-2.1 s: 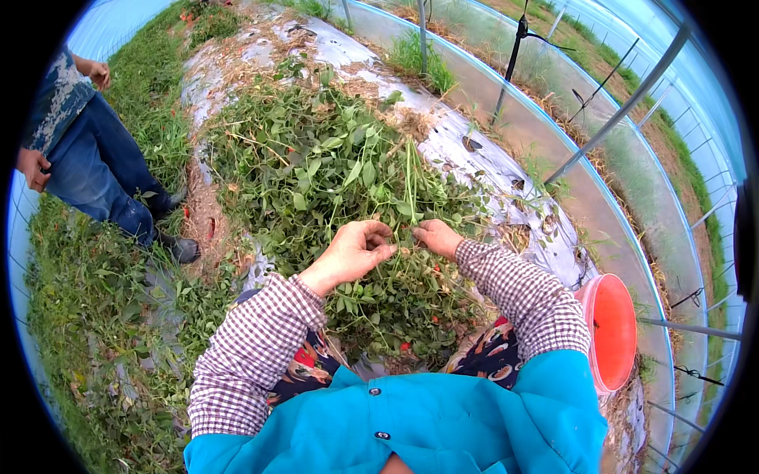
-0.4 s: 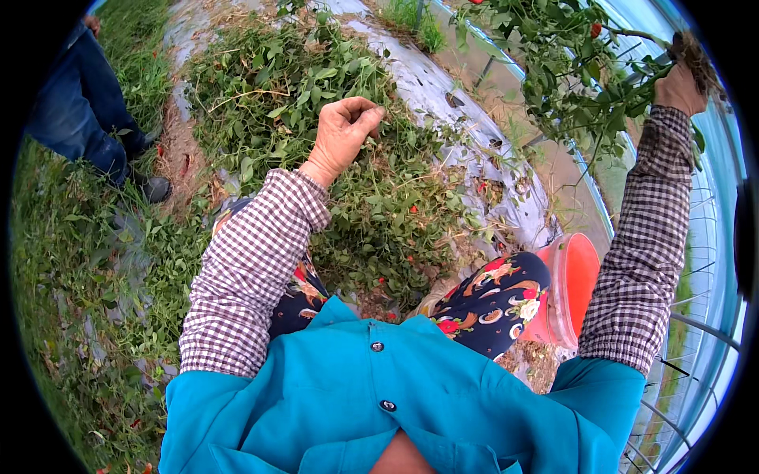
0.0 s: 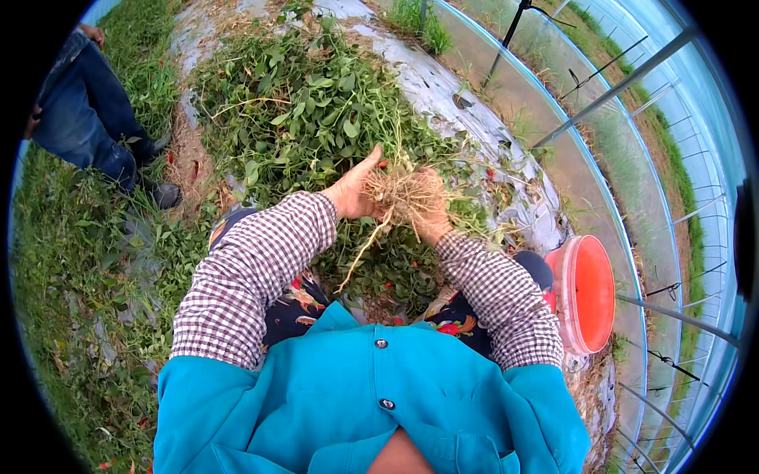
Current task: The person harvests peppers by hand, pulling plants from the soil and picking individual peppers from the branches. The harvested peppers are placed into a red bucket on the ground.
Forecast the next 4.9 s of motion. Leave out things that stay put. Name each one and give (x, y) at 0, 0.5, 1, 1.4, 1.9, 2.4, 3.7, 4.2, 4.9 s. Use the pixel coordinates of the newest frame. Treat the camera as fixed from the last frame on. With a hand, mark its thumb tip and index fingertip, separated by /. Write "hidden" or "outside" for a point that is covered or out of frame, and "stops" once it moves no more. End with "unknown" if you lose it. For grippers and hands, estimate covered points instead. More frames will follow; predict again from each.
uprooted pepper plant: (397, 178) (384, 209) (391, 211) (423, 163) (429, 142) (413, 138) (439, 144) (445, 100) (470, 131)
handful of green peppers: hidden hidden hidden (432, 165) (448, 153) hidden hidden hidden hidden
left hand: (380, 144)/(399, 174) (362, 183)/(375, 183) (391, 218)/(382, 207) (395, 184)/(397, 168) (399, 174)/(402, 159) (367, 168)/(371, 154) (389, 181)/(394, 158) (369, 147)/(384, 123) (386, 200)/(394, 157)
right hand: (401, 197)/(406, 174) (426, 206)/(427, 197) (392, 229)/(392, 202) (429, 177)/(425, 157) (435, 157)/(438, 150) (477, 151)/(472, 144) (402, 239)/(389, 233) (460, 145)/(446, 147) (483, 151)/(470, 139)

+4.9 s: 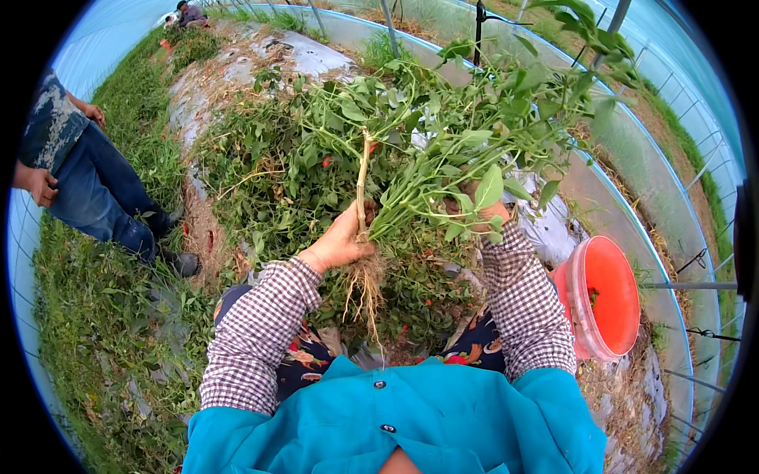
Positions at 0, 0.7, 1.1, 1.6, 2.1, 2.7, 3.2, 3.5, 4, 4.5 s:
uprooted pepper plant: (439, 166) (441, 190) (440, 202) (399, 205) (392, 197) (354, 177) (345, 181) (341, 179) (334, 187) (346, 180)
handful of green peppers: hidden hidden hidden hidden hidden hidden (401, 178) (401, 190) (419, 173) (395, 183)
left hand: (373, 250)/(374, 207) (393, 295)/(394, 258) (359, 200)/(361, 188) (383, 224)/(387, 221) (374, 215)/(380, 212) (365, 192)/(370, 198) (356, 200)/(367, 201) (369, 218)/(377, 205) (358, 199)/(363, 194) (388, 219)/(389, 200)
right hand: (455, 181)/(442, 172) (453, 212)/(442, 211) (433, 234)/(428, 233) (422, 258)/(411, 245) (408, 237)/(415, 234) (386, 234)/(387, 222) (394, 186)/(398, 180) (391, 190)/(397, 188) (406, 179)/(413, 165) (381, 199)/(385, 189)

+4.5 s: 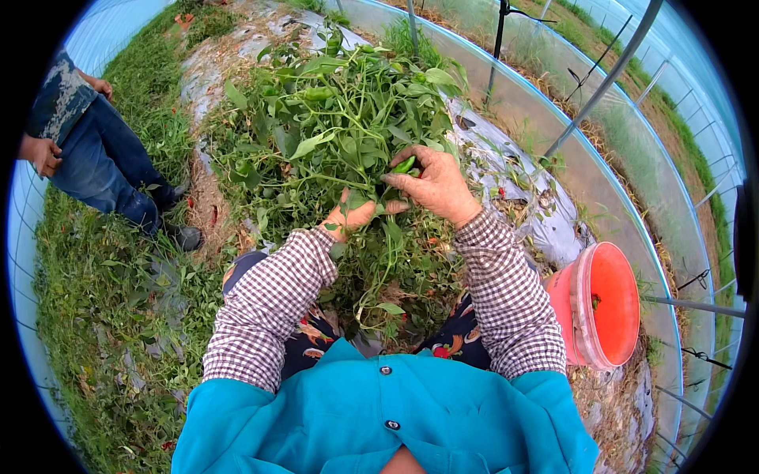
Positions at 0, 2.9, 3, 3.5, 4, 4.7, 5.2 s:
uprooted pepper plant: (356, 160) (387, 186) (350, 184) (388, 196) (368, 190) (423, 215) (426, 218)
handful of green peppers: (406, 167) (475, 183) (435, 151) (462, 136) (544, 101) hidden hidden
left hand: (396, 203)/(399, 184) (397, 231)/(405, 232) (384, 237)/(390, 235) (395, 257)/(397, 252) (368, 246)/(378, 246) (371, 251)/(397, 249) (391, 251)/(416, 250)
right hand: (390, 183)/(395, 172) (457, 159)/(445, 145) (429, 157)/(423, 136) (458, 141)/(459, 124) (562, 131)/(563, 127) (555, 186)/(552, 181) (517, 205)/(504, 185)

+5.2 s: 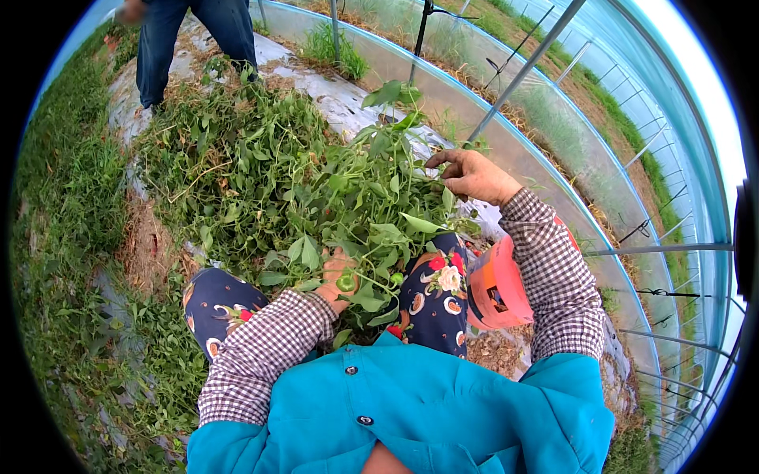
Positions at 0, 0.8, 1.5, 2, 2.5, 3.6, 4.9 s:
uprooted pepper plant: (362, 213) (365, 203) (368, 205) (369, 209) (345, 191) (362, 187) (284, 152)
handful of green peppers: hidden (437, 166) (450, 143) (431, 118) (530, 152) hidden hidden
left hand: (333, 250)/(357, 245) (337, 249)/(356, 244) (342, 253)/(357, 248) (344, 256)/(357, 249) (338, 250)/(340, 241) (365, 247)/(359, 235) (290, 189)/(302, 173)
right hand: (448, 186)/(434, 171) (438, 177)/(440, 163) (451, 133)/(440, 124) (429, 122)/(423, 109) (531, 138)/(532, 134) (317, 218)/(314, 212) (492, 128)/(481, 121)

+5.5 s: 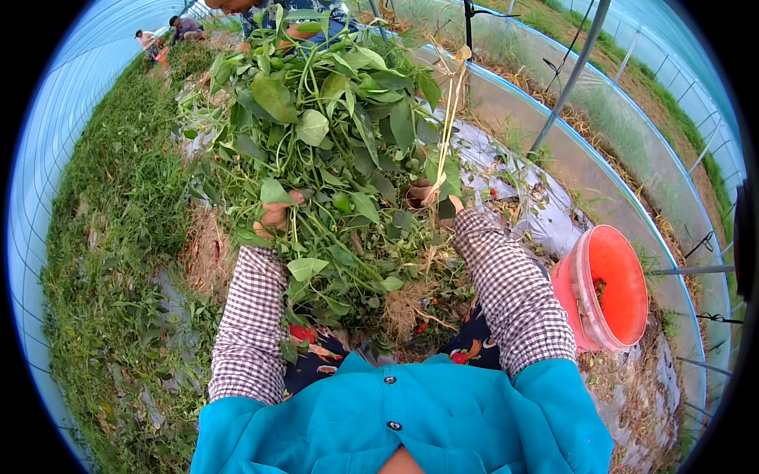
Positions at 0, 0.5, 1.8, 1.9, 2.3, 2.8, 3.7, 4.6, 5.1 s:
uprooted pepper plant: (332, 166) (336, 181) (346, 185) (348, 185) (329, 200) (337, 191) (319, 196) (331, 188) (326, 187)
handful of green peppers: hidden hidden hidden hidden hidden hidden (473, 171) (388, 202) hidden
left hand: (281, 188)/(301, 181) (305, 198)/(317, 192) (326, 197)/(336, 201) (325, 198)/(340, 203) (307, 194)/(316, 195) (309, 192)/(321, 187) (291, 200)/(298, 200) (339, 195)/(347, 193) (338, 201)/(346, 197)
right hand: (413, 185)/(410, 177) (401, 185)/(389, 173) (395, 170)/(391, 163) (399, 168)/(396, 160) (414, 188)/(406, 182) (409, 193)/(406, 183) (466, 176)/(467, 172) (379, 198)/(380, 196) (414, 188)/(420, 184)

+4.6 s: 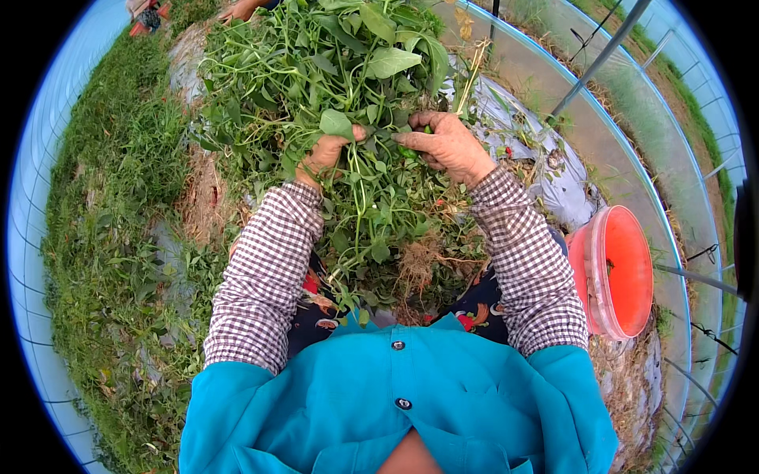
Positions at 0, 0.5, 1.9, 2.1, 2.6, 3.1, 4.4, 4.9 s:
uprooted pepper plant: (344, 124) (337, 123) (399, 115) (418, 110) (425, 121) (414, 118) (398, 120) (361, 111)
handful of green peppers: (409, 145) hidden hidden hidden hidden hidden hidden (419, 158)
left hand: (352, 132)/(362, 131) (351, 139)/(359, 136) (413, 164)/(410, 143) (422, 161)/(395, 129) (353, 119)/(366, 119) (354, 120)/(365, 113) (402, 159)/(392, 125) (359, 125)/(342, 120)
right hand: (400, 139)/(400, 137) (437, 132)/(443, 129) (410, 133)/(422, 110) (453, 117)/(454, 120) (484, 138)/(479, 126) (494, 133)/(479, 123) (412, 144)/(405, 125) (408, 168)/(394, 160)

